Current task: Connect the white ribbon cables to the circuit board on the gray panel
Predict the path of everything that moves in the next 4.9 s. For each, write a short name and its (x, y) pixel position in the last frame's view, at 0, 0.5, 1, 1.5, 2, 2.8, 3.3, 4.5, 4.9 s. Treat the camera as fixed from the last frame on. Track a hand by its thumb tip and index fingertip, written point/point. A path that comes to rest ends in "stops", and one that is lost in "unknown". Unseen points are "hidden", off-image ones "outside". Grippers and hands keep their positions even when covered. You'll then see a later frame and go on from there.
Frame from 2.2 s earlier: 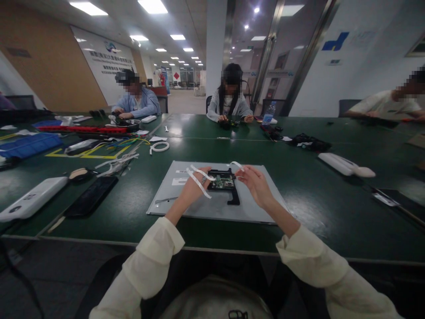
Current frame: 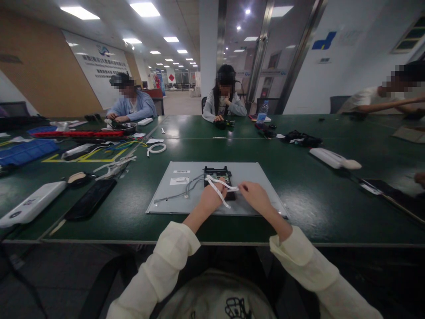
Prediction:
white ribbon cable: (221, 182) (221, 182) (222, 183) (220, 182) (220, 185) (228, 153) (224, 170) (226, 174) (226, 174)
white ribbon cable: (218, 192) (218, 192) (219, 192) (218, 191) (213, 191) (196, 171) (208, 161) (216, 169) (217, 168)
left hand: (226, 190)/(226, 187) (225, 188)/(225, 188) (226, 191)/(225, 186) (224, 191)/(223, 185) (218, 186)/(218, 183) (205, 172)/(204, 171) (212, 162)/(215, 153) (219, 174)/(221, 169) (219, 174)/(221, 171)
right hand: (239, 186)/(242, 194) (239, 186)/(243, 194) (237, 189)/(242, 194) (242, 189)/(244, 187) (238, 187)/(237, 186) (242, 167)/(238, 173) (229, 171)/(228, 177) (233, 178)/(234, 183) (232, 178)/(237, 181)

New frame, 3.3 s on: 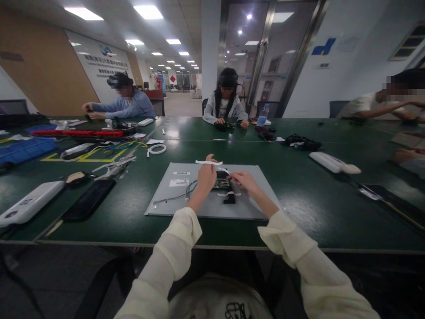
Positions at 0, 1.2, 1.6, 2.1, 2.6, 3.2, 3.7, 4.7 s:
white ribbon cable: (209, 162) (216, 170) (217, 170) (217, 169) (220, 171) (222, 170) (212, 171) (197, 179)
left hand: (213, 164)/(215, 155) (219, 175)/(222, 171) (220, 176)/(221, 173) (219, 175)/(220, 165) (220, 176)/(225, 164) (218, 163)/(219, 168) (208, 166)/(210, 169) (199, 172)/(197, 178)
right hand: (230, 173)/(228, 179) (233, 180)/(234, 185) (232, 180)/(237, 183) (235, 176)/(235, 177) (229, 177)/(227, 172) (230, 176)/(227, 172) (219, 179)/(216, 179) (203, 186)/(201, 188)

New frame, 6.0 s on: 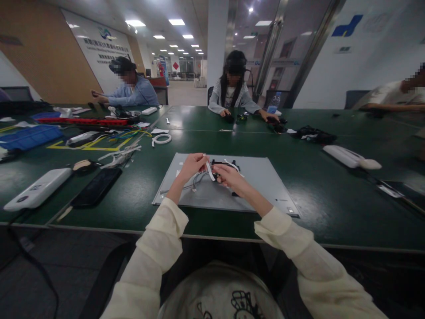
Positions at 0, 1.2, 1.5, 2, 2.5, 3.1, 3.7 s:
left hand: (210, 157)/(206, 166) (210, 163)/(211, 163) (207, 163)/(205, 161) (208, 163)/(206, 165) (206, 165)/(205, 168) stops
right hand: (213, 169)/(211, 170) (213, 177)/(211, 167) (212, 182)/(206, 177) (211, 182)/(207, 182) (209, 188)/(202, 187) (206, 193)/(203, 183) (206, 192)/(204, 188)

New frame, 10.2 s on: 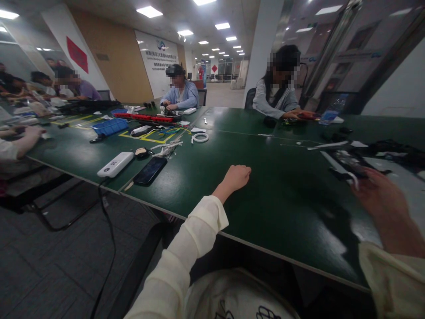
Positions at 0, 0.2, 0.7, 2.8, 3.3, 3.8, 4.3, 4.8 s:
circuit board in black frame: hidden (292, 167) (253, 174) stops
white ribbon cable: hidden (301, 180) (263, 184) stops
white ribbon cable: hidden hidden hidden hidden hidden (338, 176) (255, 160) (257, 172)
white ribbon cable: hidden (268, 157) (225, 160) stops
left hand: (249, 173)/(249, 176) (244, 164)/(246, 164) (247, 167)/(251, 166) (253, 181)/(255, 175) (253, 181)/(255, 174) (254, 180)/(255, 175) (254, 177)/(255, 163) (254, 178)/(259, 161)

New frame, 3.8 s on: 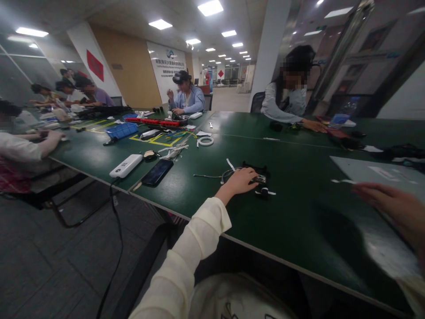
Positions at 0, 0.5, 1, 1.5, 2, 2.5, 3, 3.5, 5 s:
gray flat panel: (388, 182) (388, 182) (388, 182) (388, 182) (388, 182) (388, 182) outside outside (372, 205)
white ribbon cable: (344, 182) (259, 164) (261, 175) (263, 176) (263, 167) (256, 164) (249, 162) stops
left hand: (258, 184)/(259, 178) (258, 181)/(259, 167) (258, 182)/(263, 165) (257, 179)/(261, 173) (259, 172)/(259, 155) (262, 172)/(269, 162) (257, 187)/(260, 163) (257, 185)/(257, 162) (257, 183)/(259, 170)
right hand: (347, 183)/(342, 185) (267, 169)/(267, 168) (267, 176)/(269, 171) (268, 176)/(269, 172) (268, 171)/(266, 175) (269, 168)/(263, 173) (336, 185)/(349, 184) (327, 182)/(330, 178) (293, 184)/(284, 182)

